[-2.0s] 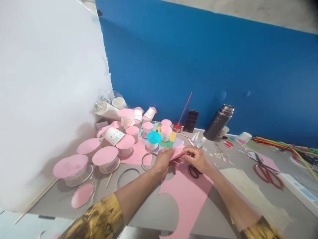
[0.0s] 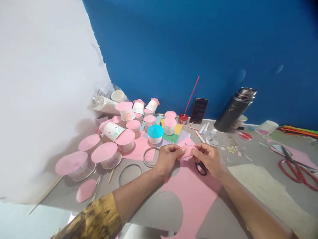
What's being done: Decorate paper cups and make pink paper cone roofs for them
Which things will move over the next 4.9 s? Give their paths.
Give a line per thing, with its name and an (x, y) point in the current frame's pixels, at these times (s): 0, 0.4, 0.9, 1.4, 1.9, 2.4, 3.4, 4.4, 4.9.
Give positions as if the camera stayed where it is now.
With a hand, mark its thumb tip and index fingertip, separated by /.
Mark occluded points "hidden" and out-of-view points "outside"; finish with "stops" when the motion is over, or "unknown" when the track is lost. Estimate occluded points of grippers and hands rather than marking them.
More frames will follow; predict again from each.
pink paper circle: (188, 152) (188, 152) (188, 152) (189, 153) (189, 149) (188, 151) (188, 151) (189, 148) (184, 141)
left hand: (187, 149)/(183, 156) (188, 149)/(182, 156) (187, 150)/(182, 157) (189, 151)/(183, 157) (188, 150)/(184, 156) (188, 150)/(184, 154) (188, 158)/(186, 161) (185, 150)/(182, 154) (180, 144)/(177, 149)
right hand: (192, 149)/(194, 153) (192, 148)/(197, 156) (192, 147)/(197, 156) (192, 149)/(197, 156) (186, 153)/(189, 160) (189, 151)/(192, 158) (190, 156)/(190, 152) (202, 149)/(199, 146) (201, 170)/(209, 171)

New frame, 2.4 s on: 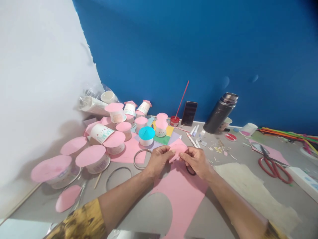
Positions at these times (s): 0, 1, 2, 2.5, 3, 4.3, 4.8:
pink paper circle: (177, 152) (177, 152) (179, 150) (174, 143) (179, 150) hidden (166, 134)
small black-handled scissors: (189, 168) (189, 168) (189, 168) (186, 164) (187, 163) (179, 157) (179, 157)
left hand: (178, 151)/(174, 156) (178, 159)/(175, 162) (175, 152)/(172, 156) (170, 146)/(167, 151) (179, 154)/(179, 153) unknown
right hand: (178, 152)/(181, 159) (179, 157)/(180, 153) (191, 150)/(188, 147) (190, 171)/(197, 171) (187, 163)/(188, 165) (176, 164)/(182, 167) (176, 164)/(186, 169)

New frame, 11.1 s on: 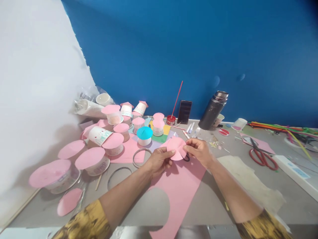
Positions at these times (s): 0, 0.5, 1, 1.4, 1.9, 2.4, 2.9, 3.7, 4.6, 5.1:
pink paper circle: (176, 148) (176, 148) (174, 150) (171, 146) (172, 147) (171, 147) (173, 147) (172, 148) (169, 148) (165, 143)
left hand: (178, 152)/(174, 154) (177, 152)/(172, 155) (178, 152)/(174, 154) (174, 150)/(170, 155) (175, 151)/(169, 156) (174, 152)/(170, 157) (176, 152)/(175, 158) (176, 152)/(178, 150) (173, 151)/(174, 148) (167, 146)/(168, 145)
right hand: (183, 147)/(186, 148) (180, 147)/(184, 150) (178, 149)/(181, 153) (178, 147)/(179, 157) (178, 148)/(180, 156) (177, 149)/(181, 158) (176, 152)/(182, 160) (177, 148)/(180, 151) (186, 142)/(186, 141) (193, 130)/(194, 131)

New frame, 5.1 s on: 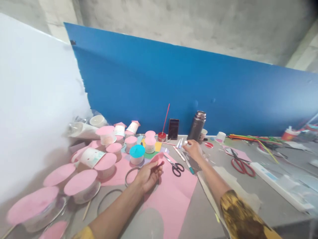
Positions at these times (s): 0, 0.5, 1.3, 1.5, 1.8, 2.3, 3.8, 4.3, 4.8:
pink paper circle: (158, 159) (158, 158) (162, 160) stops
small white glue tube: (186, 144) (172, 158) (171, 165) (171, 166) (171, 165) (171, 166) (177, 156) (175, 157) (174, 159)
left hand: (159, 162)/(160, 161) (160, 160)/(160, 159) (165, 164)/(163, 166) (165, 166)/(163, 167) (164, 168)/(162, 168) (164, 167)/(163, 167) (168, 166)/(167, 167) (167, 166)/(164, 170) (166, 166)/(161, 171)
right hand: (182, 145)/(183, 146) (170, 161)/(170, 156) (169, 164)/(168, 164) (170, 165)/(168, 166) (170, 165)/(168, 164) (170, 165)/(169, 165) (170, 160)/(169, 154) (169, 161)/(167, 155) (167, 164)/(167, 158)

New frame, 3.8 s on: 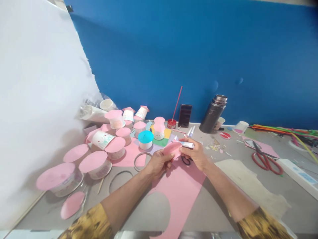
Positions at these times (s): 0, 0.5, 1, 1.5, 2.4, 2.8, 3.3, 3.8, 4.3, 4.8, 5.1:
small white glue tube: (187, 145) (185, 146) (184, 148) (184, 148) (191, 141) (182, 155) (188, 144) (187, 144) (191, 141) (187, 145) (186, 145)
left hand: (177, 154)/(175, 155) (176, 154)/(172, 158) (175, 154)/(169, 159) (175, 155)/(169, 162) (173, 154)/(169, 152) (172, 154)/(171, 153) (174, 150)/(174, 149) (177, 155)/(170, 145) (177, 157)/(173, 142) (174, 152)/(171, 151) (175, 154)/(175, 151)
right hand: (179, 148)/(179, 142) (178, 149)/(176, 143) (175, 152)/(175, 146) (176, 153)/(176, 145) (184, 143)/(184, 137) (178, 154)/(173, 149) (179, 150)/(181, 142) (180, 147)/(180, 141) (182, 146)/(185, 137) (179, 146)/(181, 140) (177, 147)/(180, 141)

